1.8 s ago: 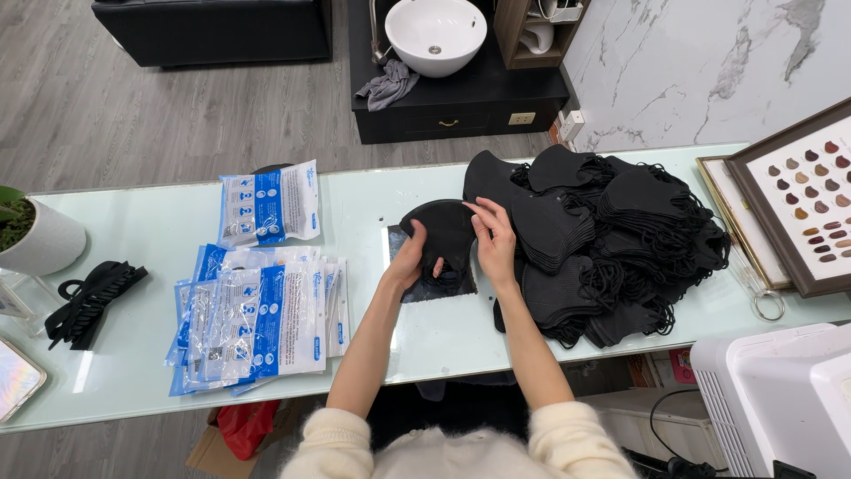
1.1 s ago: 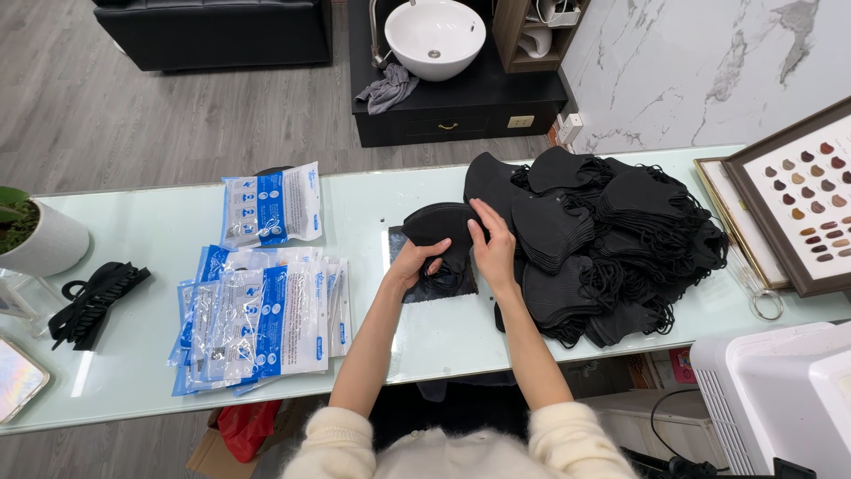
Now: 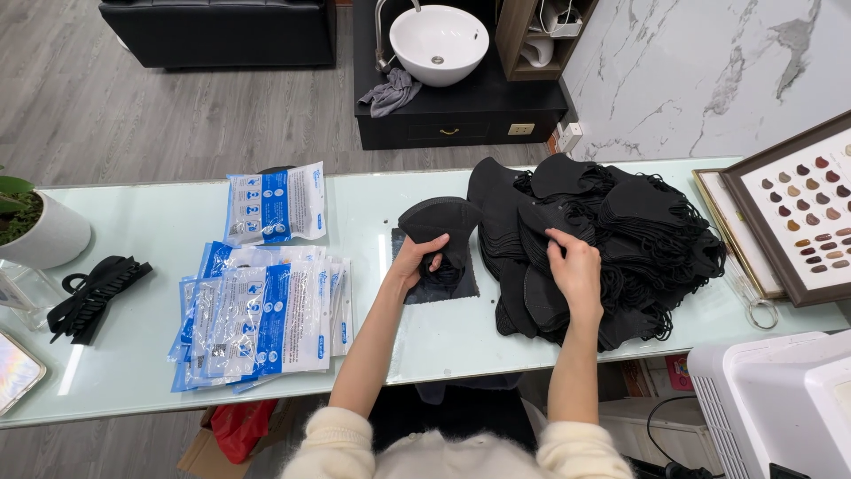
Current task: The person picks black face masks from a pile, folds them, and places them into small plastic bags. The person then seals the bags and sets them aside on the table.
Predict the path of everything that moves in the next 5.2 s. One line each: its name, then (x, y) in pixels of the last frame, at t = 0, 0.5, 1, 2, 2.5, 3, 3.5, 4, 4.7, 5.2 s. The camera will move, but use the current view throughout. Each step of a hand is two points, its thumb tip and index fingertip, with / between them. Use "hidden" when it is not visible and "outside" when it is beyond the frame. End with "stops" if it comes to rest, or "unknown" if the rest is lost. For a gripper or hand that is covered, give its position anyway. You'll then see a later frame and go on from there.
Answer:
stack of black face masks: (440, 228) (412, 209) (422, 202) (431, 223) (433, 225) (367, 202) (369, 203) (371, 201) (377, 203) (402, 204)
black face mask: (545, 229) (520, 213) (432, 232) hidden hidden hidden hidden hidden hidden hidden
black face mask: hidden hidden hidden hidden (462, 272) (457, 275) (445, 275) (449, 279) (446, 281) (433, 278)
left hand: (446, 241)/(433, 217) (413, 214)/(413, 204) (409, 207)/(429, 205) (431, 231)/(428, 212) (433, 230)/(438, 215) (373, 206)/(370, 196) (376, 208)/(373, 198) (377, 207)/(373, 197) (385, 211)/(377, 197) (390, 209)/(407, 204)
right hand: (555, 242)/(547, 229) (510, 234)/(501, 222) (459, 217)/(454, 213) (471, 212)/(479, 191) (481, 212)/(471, 202) (470, 265)/(477, 251) (443, 247)/(445, 246) (447, 248)/(451, 243) (444, 271)/(451, 261) (430, 265)/(427, 259)

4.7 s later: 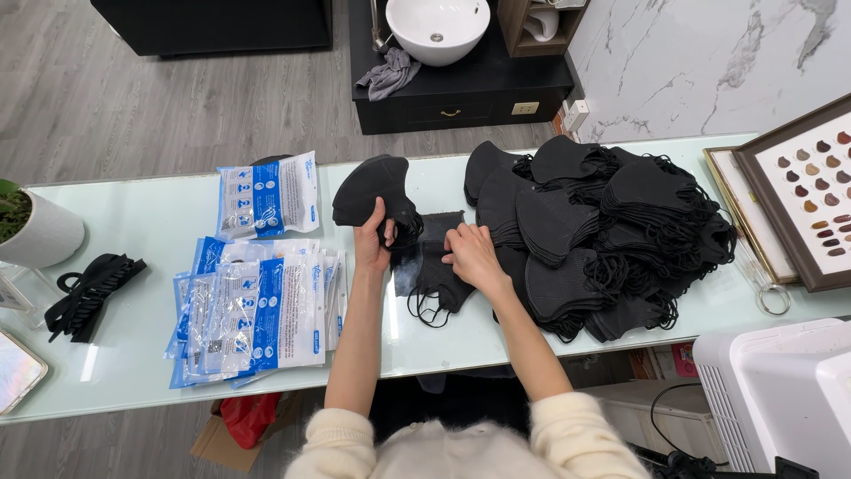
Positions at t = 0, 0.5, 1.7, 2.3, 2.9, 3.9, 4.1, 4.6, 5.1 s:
stack of black face masks: (372, 193) (398, 193) (433, 226) (377, 194) (363, 192) (425, 208) (435, 226) stops
black face mask: (445, 271) (428, 272) (434, 226) hidden hidden hidden hidden hidden hidden
black face mask: hidden (451, 282) (451, 282) (451, 282) (445, 272) (437, 234) (438, 229) hidden hidden
left hand: (381, 201)/(373, 187) (386, 199)/(403, 192) (444, 237)/(439, 216) (383, 198)/(384, 189) (383, 203)/(378, 196) (418, 217)/(443, 219) (397, 215)/(449, 226) (435, 232)/(433, 210) (434, 237)/(441, 222)
right hand: (444, 260)/(450, 250) (426, 258)/(422, 251) (457, 186)/(449, 189) (448, 221)/(449, 216) (450, 271)/(450, 251) (442, 215)/(444, 205) (450, 206)/(451, 199) (463, 190)/(456, 181) (450, 198)/(446, 191)

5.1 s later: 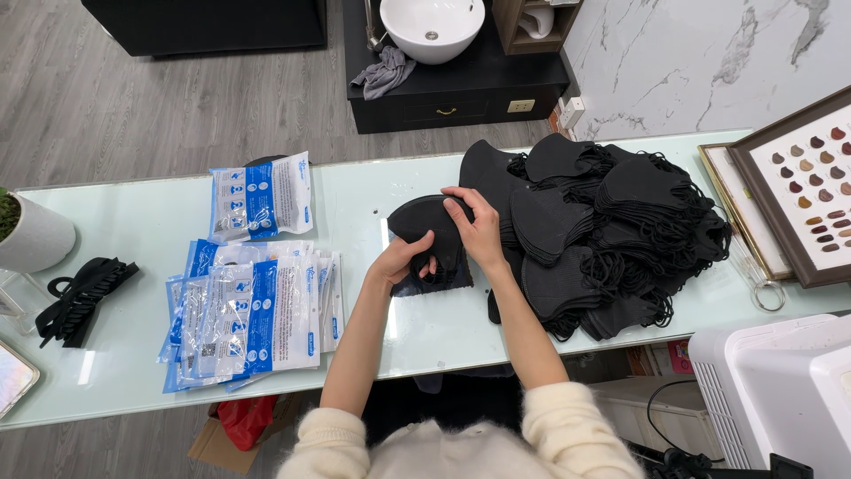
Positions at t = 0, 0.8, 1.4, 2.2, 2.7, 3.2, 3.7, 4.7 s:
stack of black face masks: (428, 225) (424, 214) (421, 211) (414, 205) (401, 198) (421, 194) (426, 216) (428, 219)
black face mask: (545, 221) (545, 221) (541, 222) (539, 219) (496, 198) (418, 224) (424, 217) hidden
left hand: (430, 236)/(437, 221) (425, 222)/(429, 215) (422, 220)/(422, 209) (417, 212)/(413, 199) (401, 204)/(406, 196) (403, 213)/(415, 207) (430, 226)/(431, 207) (432, 225)/(435, 211)
right hand: (445, 197)/(441, 189) (484, 208)/(494, 183) (541, 240)/(542, 223) (546, 236)/(544, 227) (531, 211)/(521, 205) (448, 202)/(443, 205) (460, 199)/(450, 186) (455, 202)/(448, 187)

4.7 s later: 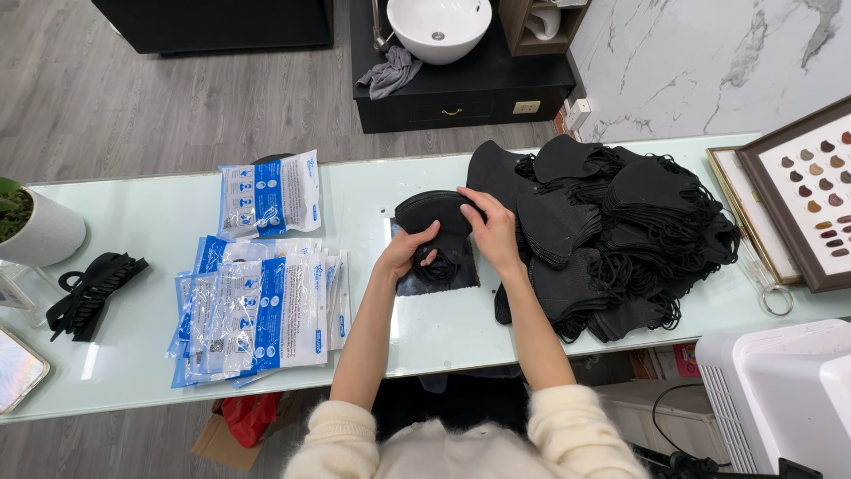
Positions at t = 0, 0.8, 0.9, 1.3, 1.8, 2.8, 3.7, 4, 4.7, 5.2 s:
stack of black face masks: (435, 220) (437, 214) (437, 214) (437, 214) (435, 211) (425, 192) (427, 214) (430, 216) (428, 209) (428, 209)
black face mask: (553, 225) (545, 220) (546, 221) (546, 222) (546, 217) (422, 228) (428, 219) hidden hidden hidden
left hand: (438, 225)/(441, 212) (436, 222)/(435, 209) (436, 222)/(435, 208) (436, 221)/(435, 207) (433, 217)/(432, 204) (382, 199)/(434, 200) (437, 229)/(428, 205) (440, 230)/(434, 210) (432, 221)/(423, 203) (432, 222)/(422, 203)
right hand: (462, 203)/(456, 187) (539, 231)/(545, 222) (534, 235)/(545, 222) (540, 231)/(546, 223) (542, 238)/(541, 224) (435, 209)/(436, 200) (439, 198)/(454, 168) (438, 206)/(445, 178) (524, 236)/(538, 214) (544, 235)/(543, 225)

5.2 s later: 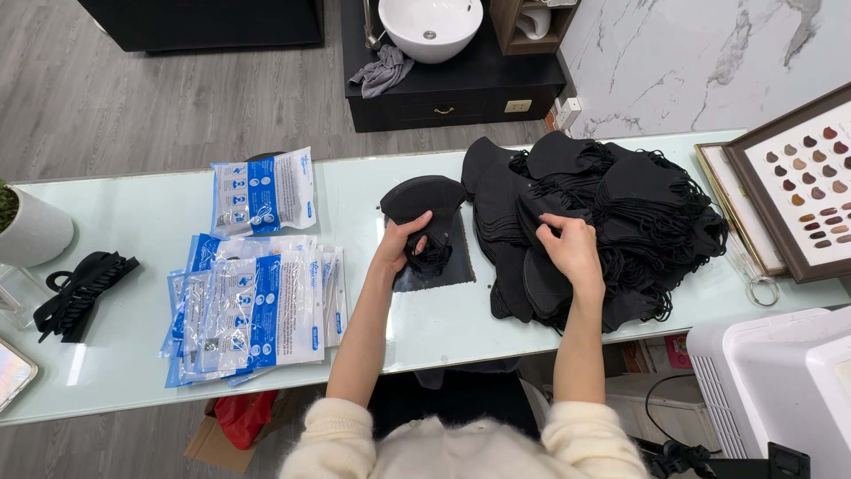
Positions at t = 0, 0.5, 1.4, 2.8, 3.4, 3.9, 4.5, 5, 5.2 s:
stack of black face masks: (424, 205) (425, 205) (405, 194) (423, 202) (431, 218) (434, 222) (434, 216) stops
black face mask: (544, 221) (541, 216) (460, 232) (435, 222) (439, 225) (437, 223) hidden hidden hidden
left hand: (428, 218)/(418, 199) (430, 217)/(422, 200) (415, 202)/(406, 187) (409, 199)/(426, 196) (440, 230)/(431, 207) (445, 245)/(440, 212) (437, 227)/(432, 209) stops
right hand: (541, 229)/(539, 219) (532, 233)/(536, 220) (483, 223)/(478, 225) (454, 196)/(454, 195) (453, 201)/(460, 205) (451, 196)/(452, 181) (496, 208)/(498, 195) (527, 228)/(534, 216) (533, 227)/(537, 217)

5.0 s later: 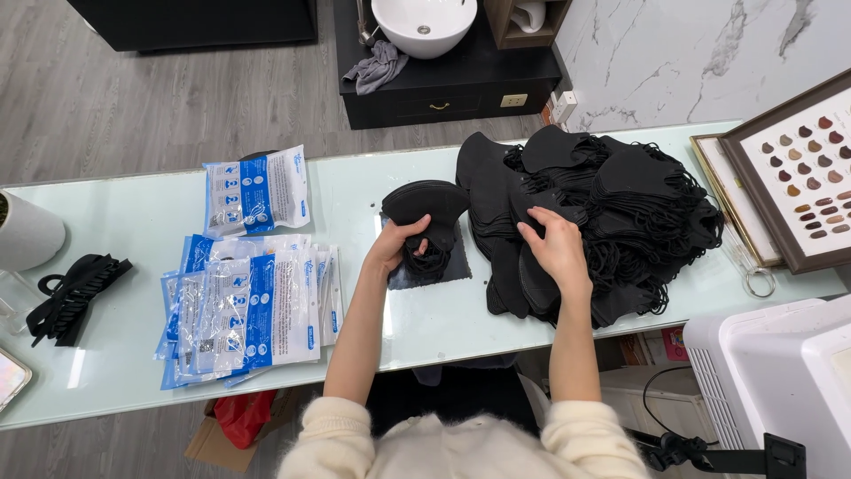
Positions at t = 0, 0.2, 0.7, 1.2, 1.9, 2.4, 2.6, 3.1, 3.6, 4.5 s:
stack of black face masks: (425, 209) (426, 209) (404, 195) (415, 191) (425, 219) (428, 222) (427, 220) (432, 212) (430, 210) (420, 189)
black face mask: (539, 212) (539, 213) (489, 206) (421, 222) (428, 221) (431, 224) hidden hidden hidden hidden
black face mask: hidden hidden hidden (540, 216) (540, 216) (540, 216) (540, 216) (540, 216) (536, 214) (420, 228)
left hand: (430, 221)/(424, 202) (429, 221)/(423, 202) (412, 206)/(404, 191) (379, 194)/(427, 195) (438, 247)/(434, 213) (433, 228)/(433, 212) (433, 223)/(434, 211) (428, 214)/(428, 205) (428, 211)/(428, 201) (382, 193)/(425, 193)
right hand: (521, 224)/(529, 211) (528, 222)/(531, 213) (504, 202)/(495, 199) (435, 190)/(431, 190) (443, 183)/(437, 186) (441, 189)/(439, 191) (451, 186)/(447, 187) (518, 217)/(530, 207) (530, 227)/(530, 214) (433, 202)/(432, 202)

